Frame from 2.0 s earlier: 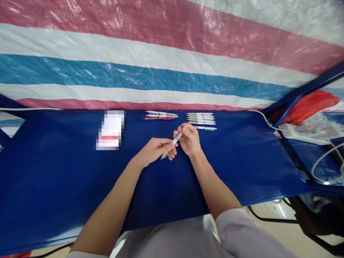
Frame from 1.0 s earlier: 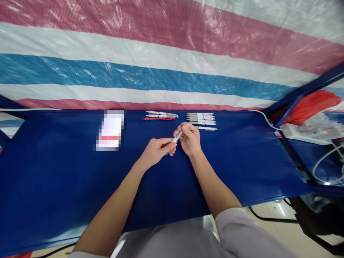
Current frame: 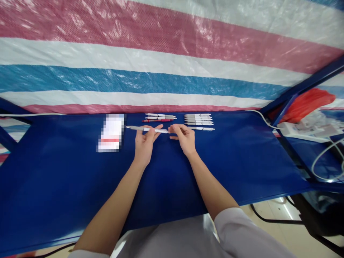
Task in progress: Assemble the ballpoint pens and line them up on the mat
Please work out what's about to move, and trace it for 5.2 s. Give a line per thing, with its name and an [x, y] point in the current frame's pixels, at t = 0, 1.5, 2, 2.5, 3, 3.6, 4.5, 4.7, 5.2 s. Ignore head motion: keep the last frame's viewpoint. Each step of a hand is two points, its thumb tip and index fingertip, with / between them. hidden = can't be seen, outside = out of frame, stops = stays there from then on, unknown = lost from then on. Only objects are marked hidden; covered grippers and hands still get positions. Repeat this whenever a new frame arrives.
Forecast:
white pen with grey grip: [148, 129] [183, 129] [181, 128] stops
left hand: [155, 128]/[151, 128] [161, 137]/[163, 129] [161, 140]/[160, 129] stops
right hand: [174, 125]/[171, 127] [200, 118]/[195, 120] [202, 122]/[196, 128] [201, 124]/[196, 129] stops

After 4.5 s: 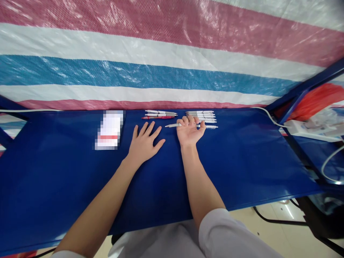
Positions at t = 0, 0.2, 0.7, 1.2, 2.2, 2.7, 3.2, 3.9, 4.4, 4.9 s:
white pen with grey grip: [181, 125] [181, 125] [180, 125] [180, 126] [181, 126] [180, 129] [171, 133] [188, 134] [201, 129] [201, 127]
white pen with grey grip: [206, 127] [206, 127] [206, 127] [206, 127] [206, 127] [206, 127] [206, 127] [206, 127] [203, 126] [200, 124]
right hand: [203, 119]/[197, 124] [203, 120]/[197, 125] [202, 119]/[197, 124] [202, 120]/[197, 125] [208, 119]/[196, 125] [208, 120]/[197, 130] [175, 138]/[166, 129] [189, 137]/[184, 134] [202, 131]/[196, 129] [201, 127]/[195, 126]

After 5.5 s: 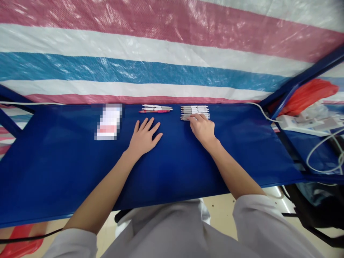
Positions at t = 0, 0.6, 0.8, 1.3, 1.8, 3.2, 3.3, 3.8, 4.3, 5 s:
red pen upper barrel with clip: [162, 111] [162, 111] [162, 111] [162, 111] [163, 113] [166, 120] [166, 121] [170, 120] stops
red pen grip section: [147, 112] [147, 112] [147, 112] hidden hidden [157, 135] [158, 137] [160, 136] [159, 138] [160, 140]
left hand: [161, 134]/[159, 123] [158, 133]/[157, 124] [155, 131]/[154, 122] [157, 119]/[158, 113] [154, 117]/[160, 114] [163, 127]/[163, 124] [163, 128]/[163, 125] [168, 129]/[167, 131] [165, 131]/[168, 134] [167, 131]/[169, 134]
right hand: [193, 121]/[187, 119] [169, 129]/[166, 122] [165, 132]/[164, 122] [165, 133]/[163, 123] [165, 132]/[163, 124] [170, 114]/[170, 114] [170, 114]/[171, 114] [173, 113]/[175, 111] [168, 115]/[170, 114] [171, 115]/[173, 115]

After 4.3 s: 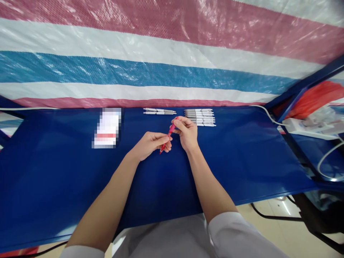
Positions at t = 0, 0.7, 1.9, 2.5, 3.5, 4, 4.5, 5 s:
left hand: [171, 139]/[173, 141] [172, 139]/[174, 141] [171, 137]/[172, 134] [170, 136]/[172, 136] [170, 137]/[168, 133] [170, 138]/[170, 134] [170, 137]/[173, 137] [170, 139]/[170, 135]

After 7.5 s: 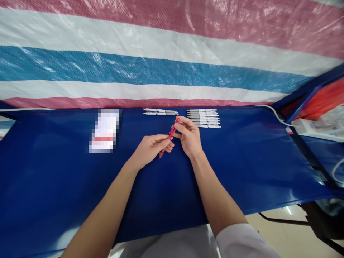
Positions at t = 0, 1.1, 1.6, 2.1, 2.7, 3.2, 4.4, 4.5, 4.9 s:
red pen upper barrel with clip: [174, 128] [179, 122] [181, 115] [167, 118] [167, 118] [170, 116] stops
red pen grip section: [163, 150] [159, 153] [158, 145] [153, 137] [153, 136] [153, 137] [159, 147] [159, 148] [164, 143]
red ink refill: hidden [171, 135] [160, 126] [149, 120] [150, 120] [151, 121] [167, 135] [167, 135] [174, 131]
left hand: [171, 141]/[173, 140] [168, 144]/[171, 141] [160, 134]/[164, 131] [153, 125]/[153, 122] [152, 126]/[154, 122] [154, 126]/[155, 122] [167, 138]/[169, 136] [167, 138]/[169, 136] [170, 144]/[172, 140]
right hand: [175, 125]/[177, 118] [183, 118]/[184, 112] [179, 111]/[180, 103] [168, 118]/[163, 118] [169, 116]/[164, 119] [167, 117]/[163, 114] [171, 127]/[172, 123] [171, 129]/[172, 123] [178, 122]/[179, 117]

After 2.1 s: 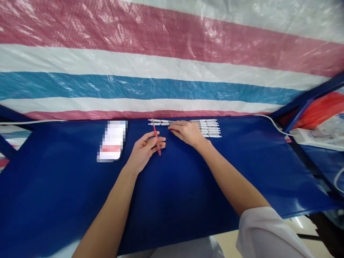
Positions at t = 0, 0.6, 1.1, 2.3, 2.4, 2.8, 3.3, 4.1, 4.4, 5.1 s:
red pen grip section: [159, 148] [159, 147] [159, 148] [164, 158] [164, 158] [169, 154] [165, 149] [165, 147] stops
red ink refill: [155, 133] [156, 132] [157, 133] [172, 146] [172, 146] [178, 142] [182, 137] [179, 139] stops
left hand: [159, 137]/[159, 133] [158, 137]/[159, 133] [160, 138]/[160, 133] [172, 149]/[173, 146] [172, 149]/[173, 146] [175, 154]/[176, 150] [165, 141]/[165, 139] [165, 140]/[160, 136] [169, 144]/[163, 141] [170, 147]/[172, 146]
right hand: [172, 129]/[167, 129] [173, 127]/[168, 130] [171, 128]/[167, 126] [176, 139]/[176, 135] [175, 141]/[176, 135] [183, 134]/[183, 129] [188, 130]/[187, 125] [182, 133]/[181, 128] stops

